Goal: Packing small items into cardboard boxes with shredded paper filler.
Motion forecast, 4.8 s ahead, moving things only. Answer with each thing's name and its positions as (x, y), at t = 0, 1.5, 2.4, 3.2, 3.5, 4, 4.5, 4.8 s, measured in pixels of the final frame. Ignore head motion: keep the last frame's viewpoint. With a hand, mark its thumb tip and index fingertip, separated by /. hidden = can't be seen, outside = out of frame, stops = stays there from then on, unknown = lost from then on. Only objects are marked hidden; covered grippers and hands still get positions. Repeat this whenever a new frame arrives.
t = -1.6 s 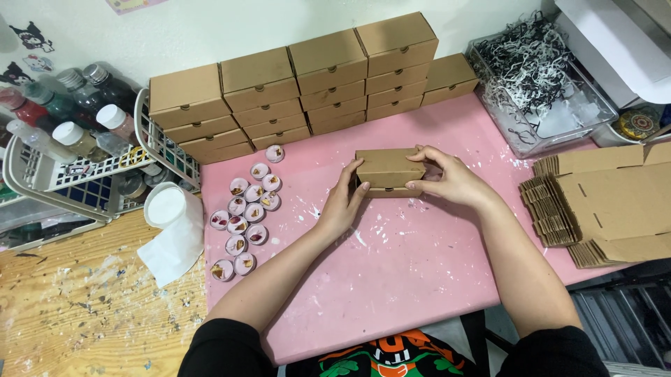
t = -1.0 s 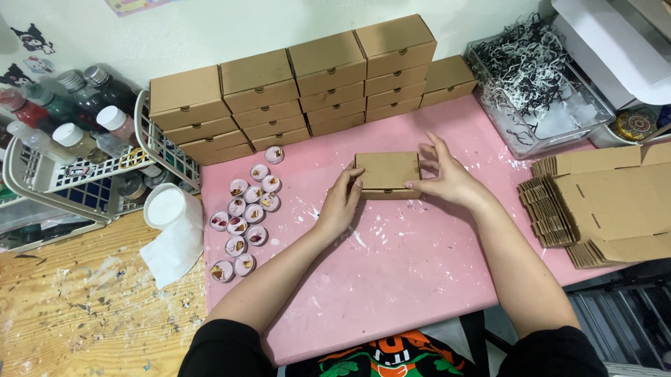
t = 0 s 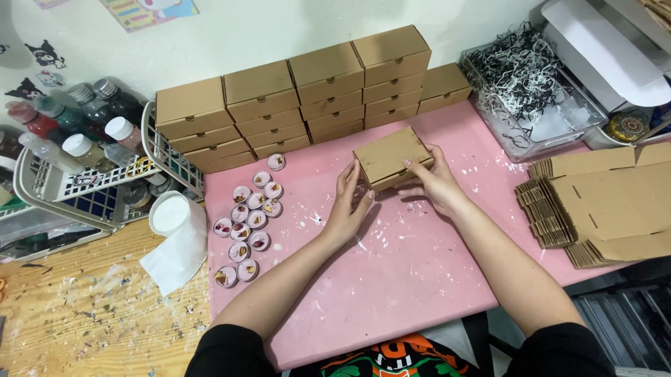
closed brown cardboard box: (393, 159) (458, 66) stops
foldable brown cardboard box: (619, 202) (619, 202) (619, 202) (623, 196) (556, 123) (411, 185) (412, 190) (400, 192)
left hand: (371, 193)/(356, 159) (415, 110)/(411, 68) (510, 212)/(509, 169) (504, 209)/(505, 177) (505, 177)/(501, 171) (383, 187)/(349, 156) (380, 254)/(369, 166) (390, 230)/(374, 172)
right hand: (407, 159)/(417, 147) (448, 120)/(452, 106) (519, 181)/(518, 182) (551, 179)/(549, 176) (514, 203)/(524, 179) (410, 242)/(400, 231) (463, 232)/(447, 174) (411, 225)/(409, 165)

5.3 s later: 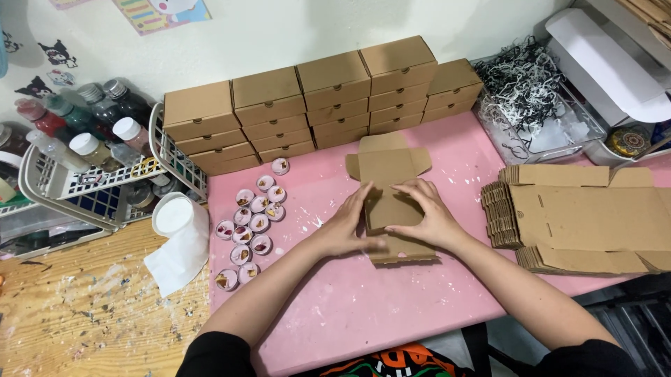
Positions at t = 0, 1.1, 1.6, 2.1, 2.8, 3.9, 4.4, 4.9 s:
foldable brown cardboard box: (394, 199) (395, 193) (395, 194) (393, 194) (400, 197) (412, 196) stops
bunch of black and white shredded paper: hidden hidden hidden hidden hidden (568, 94) (565, 96) (528, 97)
left hand: (383, 249)/(370, 182) (382, 231)/(380, 198) (384, 240)/(373, 228) (382, 240)/(371, 231) (386, 239)/(386, 217) (432, 207)/(435, 179) (557, 122)/(570, 66) (511, 98)/(519, 91)
right hand: (390, 232)/(394, 187) (421, 199)/(406, 180) (407, 239)/(409, 225) (404, 240)/(409, 235) (500, 138)/(505, 110) (562, 93)/(574, 85) (557, 103)/(582, 80) (551, 119)/(553, 99)

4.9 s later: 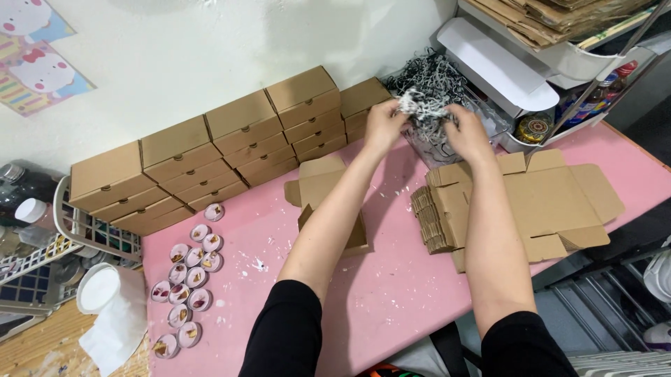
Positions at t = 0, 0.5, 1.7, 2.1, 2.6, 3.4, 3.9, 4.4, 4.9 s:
bunch of black and white shredded paper: (423, 108) (355, 120) (312, 227) (309, 238) (311, 252) (324, 246) (330, 238) (333, 235) (334, 232)
left hand: (407, 112)/(413, 104) (357, 121)/(360, 120) (313, 221)/(313, 206) (311, 231)/(311, 212) (310, 238)/(308, 210) (324, 247)/(329, 243) (327, 253)/(333, 245) (328, 251)/(334, 242) (328, 249)/(334, 239)
right hand: (448, 124)/(446, 106) (500, 105)/(503, 99) (336, 228)/(325, 210) (324, 237)/(313, 209) (331, 239)/(327, 234) (379, 158)/(375, 149) (446, 114)/(444, 95) (438, 149)/(437, 130) (447, 143)/(444, 134)

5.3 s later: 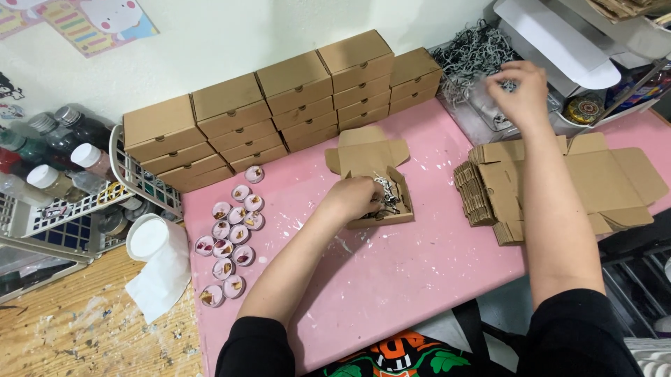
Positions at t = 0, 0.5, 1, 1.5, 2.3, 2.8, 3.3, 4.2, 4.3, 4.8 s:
bunch of black and white shredded paper: (385, 195) (385, 196) (386, 197) (367, 206) stops
small clear plastic bag: (486, 96) (500, 93) (503, 93) (393, 120) (367, 158) (365, 154) (360, 189) (349, 174) (348, 170) (260, 133)
left hand: (377, 209)/(378, 199) (383, 208)/(380, 197) (382, 209)/(380, 199) (369, 192)/(362, 168) (360, 153)/(355, 143) (362, 154)/(353, 142) (368, 174)/(367, 158) (335, 165)/(332, 161) (328, 160)/(324, 155) (241, 138)/(233, 135)
right hand: (488, 84)/(491, 83) (519, 76)/(520, 73) (519, 77)/(519, 70) (432, 116)/(431, 110) (382, 165)/(381, 141) (383, 162)/(385, 148) (375, 183)/(375, 175) (371, 199)/(371, 196) (369, 196)/(367, 195) (306, 231)/(305, 217)

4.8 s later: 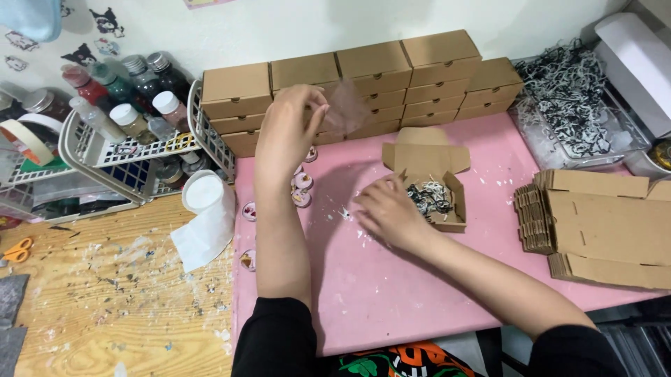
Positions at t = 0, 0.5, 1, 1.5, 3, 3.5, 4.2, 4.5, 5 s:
small clear plastic bag: (344, 107) (339, 114) (372, 166) (417, 216) (443, 154) (447, 148) (448, 177) (445, 178) (446, 161)
pink tealight candle with dried petals: (301, 198) (305, 192) (399, 166) (428, 168) (433, 164) (443, 161) (451, 181) (451, 176) (457, 168)
left hand: (325, 107)/(318, 102) (323, 112)/(317, 107) (353, 144)/(352, 140) (408, 201)/(409, 200) (432, 179)/(435, 155) (436, 169)/(445, 144) (432, 160)/(431, 146) (438, 165)/(438, 162) (410, 160)/(423, 140)
right hand: (354, 213)/(356, 200) (306, 206)/(317, 181) (405, 186)/(396, 156) (441, 181)/(432, 152) (459, 164)/(466, 141) (463, 154)/(445, 151) (469, 156)/(471, 142) (460, 159)/(464, 137) (462, 161)/(458, 149)

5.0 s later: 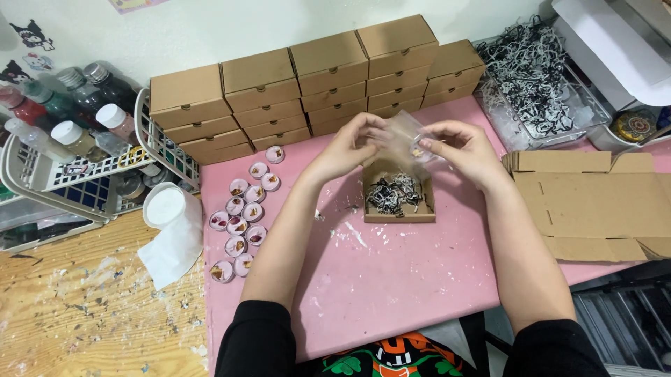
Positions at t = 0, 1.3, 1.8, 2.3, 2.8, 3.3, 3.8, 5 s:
foldable brown cardboard box: (398, 186) (394, 177) (399, 174) (381, 165) (384, 169) (383, 165) (377, 165) (377, 158)
bunch of black and white shredded paper: (393, 194) (393, 194) (388, 189) (372, 173) (374, 177) hidden hidden hidden
small clear plastic bag: (409, 145) (392, 191) (392, 190) (379, 173) (382, 177) hidden hidden hidden
pink tealight candle with dried petals: (421, 151) (397, 191) (399, 193) (383, 176) (386, 177) hidden hidden hidden
left hand: (375, 147)/(385, 126) (379, 225)/(360, 167) (392, 220)/(347, 164) (374, 195)/(343, 156) (376, 198)/(344, 162) (373, 187)/(342, 154) (363, 179)/(351, 158) (356, 182)/(335, 150)
right hand: (425, 144)/(421, 132) (414, 169)/(413, 172) (418, 167)/(432, 151) (419, 168)/(406, 154) (426, 156)/(410, 155) (405, 171)/(409, 145) (396, 184)/(392, 158) (396, 175)/(409, 134)

